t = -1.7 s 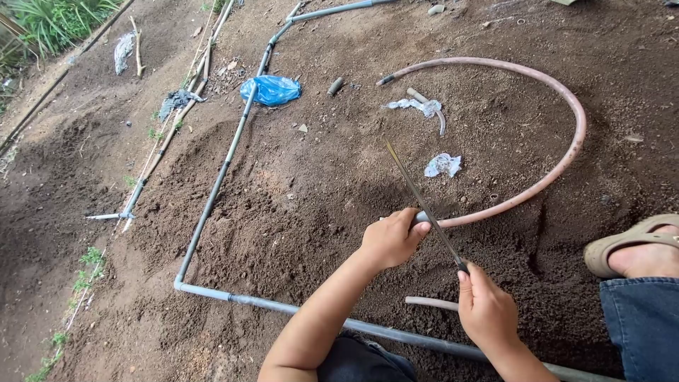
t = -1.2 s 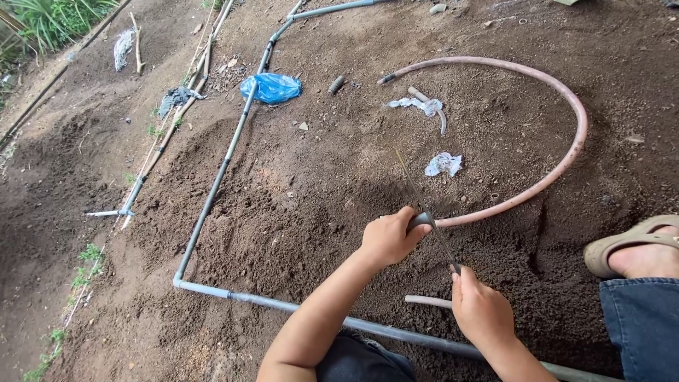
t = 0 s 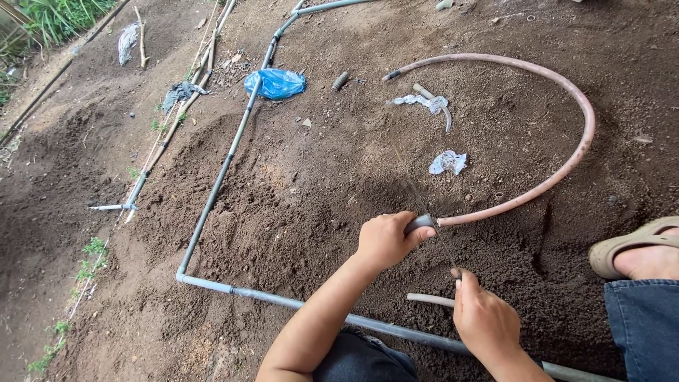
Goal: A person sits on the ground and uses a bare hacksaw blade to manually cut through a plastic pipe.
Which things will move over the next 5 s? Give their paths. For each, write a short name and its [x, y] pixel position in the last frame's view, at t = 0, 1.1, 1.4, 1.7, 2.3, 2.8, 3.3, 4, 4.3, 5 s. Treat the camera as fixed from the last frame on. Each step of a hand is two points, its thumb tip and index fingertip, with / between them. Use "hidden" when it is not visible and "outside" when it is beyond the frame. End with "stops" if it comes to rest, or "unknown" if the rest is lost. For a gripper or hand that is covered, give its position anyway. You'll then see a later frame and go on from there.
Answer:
bare hacksaw blade: [433, 222] [424, 206] [431, 210] [425, 205] [421, 203] [415, 188] [428, 184] [434, 195] [444, 235] [446, 234]
short grey plastic pipe: [415, 224] [414, 220] [423, 225] [414, 218] [412, 219] [419, 229] [432, 230] [432, 233] [418, 217] [432, 232]
left hand: [435, 233]/[406, 232] [432, 230]/[407, 222] [441, 236]/[420, 227] [434, 229]/[410, 219] [430, 231]/[410, 220] [439, 247]/[412, 231] [453, 247]/[424, 233] [451, 254]/[423, 232] [436, 232]/[407, 221] [449, 252]/[428, 236]
right hand: [462, 283]/[465, 271] [456, 273]/[456, 266] [465, 278]/[463, 273] [462, 275]/[461, 270] [452, 263]/[452, 256] [446, 252]/[449, 255] [458, 255]/[462, 259] [458, 256]/[462, 255] [471, 309]/[466, 298] [469, 303]/[465, 294]

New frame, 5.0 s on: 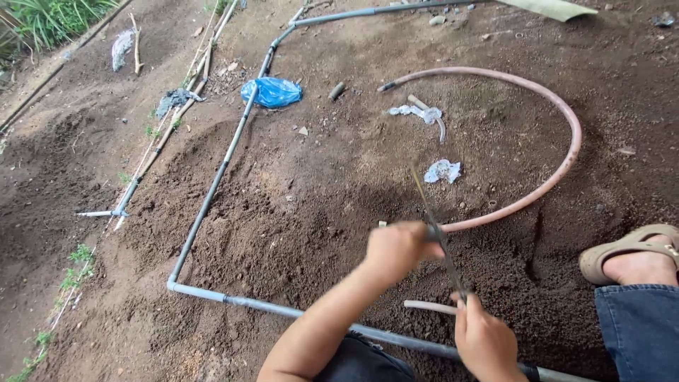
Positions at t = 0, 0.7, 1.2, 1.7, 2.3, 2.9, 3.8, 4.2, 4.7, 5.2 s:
bare hacksaw blade: [439, 237] [448, 217] [440, 220] [426, 189] [431, 219] [437, 235] [465, 225] [440, 229] [429, 215] [412, 232]
short grey plastic pipe: [426, 233] [416, 220] [421, 225] [425, 229] [407, 215] [407, 215] [416, 224] [420, 227] [422, 232] [398, 229]
left hand: [443, 253]/[422, 238] [435, 237]/[407, 216] [440, 245]/[412, 225] [445, 245]/[418, 230] [426, 229]/[404, 217] [422, 226]/[400, 216] [433, 237]/[414, 216] [437, 239]/[416, 221] [437, 246]/[413, 234] [410, 243]/[397, 231]
right hand: [462, 304]/[459, 295] [469, 296]/[463, 283] [468, 296]/[463, 284] [454, 256]/[458, 262] [459, 281]/[458, 278] [473, 306]/[469, 298] [490, 311]/[486, 299] [476, 304]/[471, 295] [459, 275]/[457, 269] [441, 289]/[440, 284]

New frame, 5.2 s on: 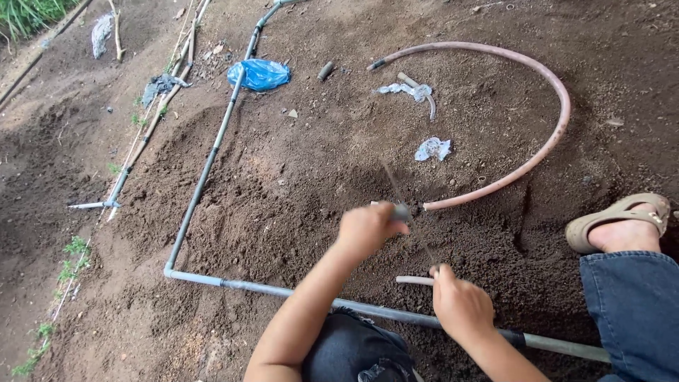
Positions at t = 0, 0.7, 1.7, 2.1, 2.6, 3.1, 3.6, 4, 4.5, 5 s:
bare hacksaw blade: [410, 218] [410, 197] [411, 188] [425, 202] [410, 211] [413, 199] [419, 194] [414, 210] [418, 194] [422, 217]
short grey plastic pipe: [396, 214] [407, 221] [416, 229] [424, 236] [395, 213] [410, 226] [423, 234] [405, 217] [417, 224] [402, 209]
left hand: [408, 228]/[394, 217] [401, 225]/[398, 222] [409, 239]/[409, 232] [415, 246]/[417, 239] [393, 217]/[386, 220] [401, 233]/[404, 229] [418, 237]/[414, 236] [396, 222]/[396, 224] [409, 229]/[407, 230] [404, 209]/[392, 218]
right hand: [439, 273]/[438, 269] [441, 259]/[440, 253] [440, 248]/[442, 250] [449, 260]/[451, 258] [440, 268]/[439, 263] [441, 252]/[441, 249] [443, 244]/[446, 250] [443, 265]/[443, 262] [448, 255]/[447, 255] [453, 276]/[450, 274]

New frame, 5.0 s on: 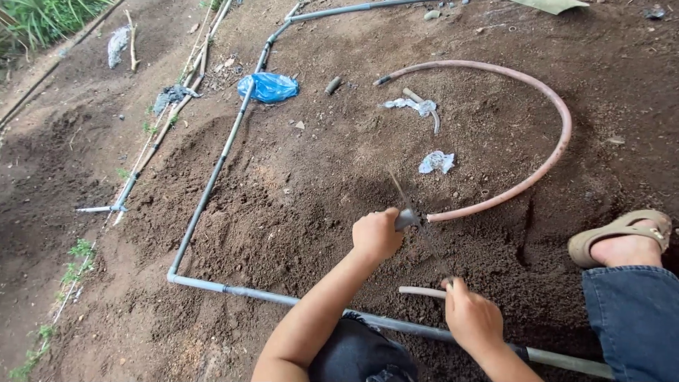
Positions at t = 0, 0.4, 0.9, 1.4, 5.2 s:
bare hacksaw blade: [420, 228] [426, 216] [426, 227] [427, 241] [552, 180]
short grey plastic pipe: [401, 220] [421, 239] [401, 209] [394, 211] [486, 247]
left hand: [403, 219]/[391, 229] [415, 243]/[411, 242] [402, 205]/[392, 214] [399, 213]/[386, 220] [465, 360]/[464, 350]
right hand: [451, 286]/[449, 285] [447, 266]/[448, 266] [455, 284]/[453, 281] [466, 310]/[464, 297] [510, 251]/[500, 239]

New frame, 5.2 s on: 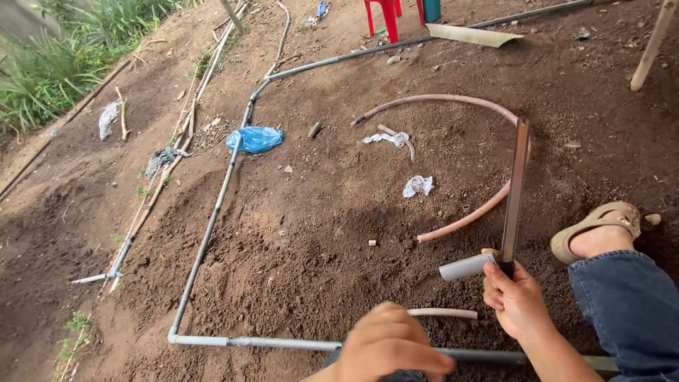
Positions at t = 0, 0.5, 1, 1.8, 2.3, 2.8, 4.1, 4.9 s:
bare hacksaw blade: [515, 196] [522, 197] [521, 197] [525, 198] [524, 199] [530, 178] [424, 209] [407, 211]
short grey plastic pipe: [468, 266] [474, 269] [475, 269] [477, 270] [476, 270] [473, 255] [414, 239] [400, 232]
right hand: [489, 267]/[480, 257] [499, 271]/[489, 259] [500, 271]/[492, 259] [499, 272]/[493, 260] [500, 273]/[492, 261] [497, 262]/[488, 244] [452, 272]/[448, 260] [436, 262]/[433, 262]

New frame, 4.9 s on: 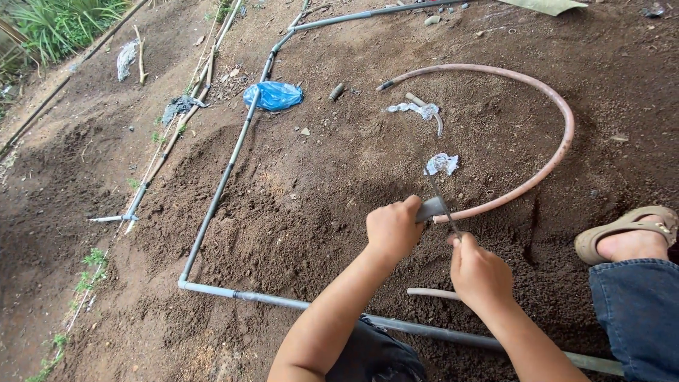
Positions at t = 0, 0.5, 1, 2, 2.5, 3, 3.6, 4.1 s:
bare hacksaw blade: [434, 189] [435, 196] [428, 211] [429, 199] [438, 196] [432, 190] [428, 198] [431, 191]
short grey plastic pipe: [425, 210] [426, 218] [409, 217] [421, 231] [433, 230] [430, 225] stops
left hand: [416, 213]/[411, 212] [419, 224]/[408, 222] [402, 218]/[398, 214] [411, 235]/[412, 231] [436, 243]/[420, 232] [436, 231]/[418, 230] [418, 236]/[410, 228] [432, 236]/[415, 227]
right hand: [460, 245]/[456, 244] [455, 249]/[452, 252] [450, 254]/[446, 259] [452, 254]/[450, 259] [457, 252]/[458, 258] [456, 248]/[456, 255] stops

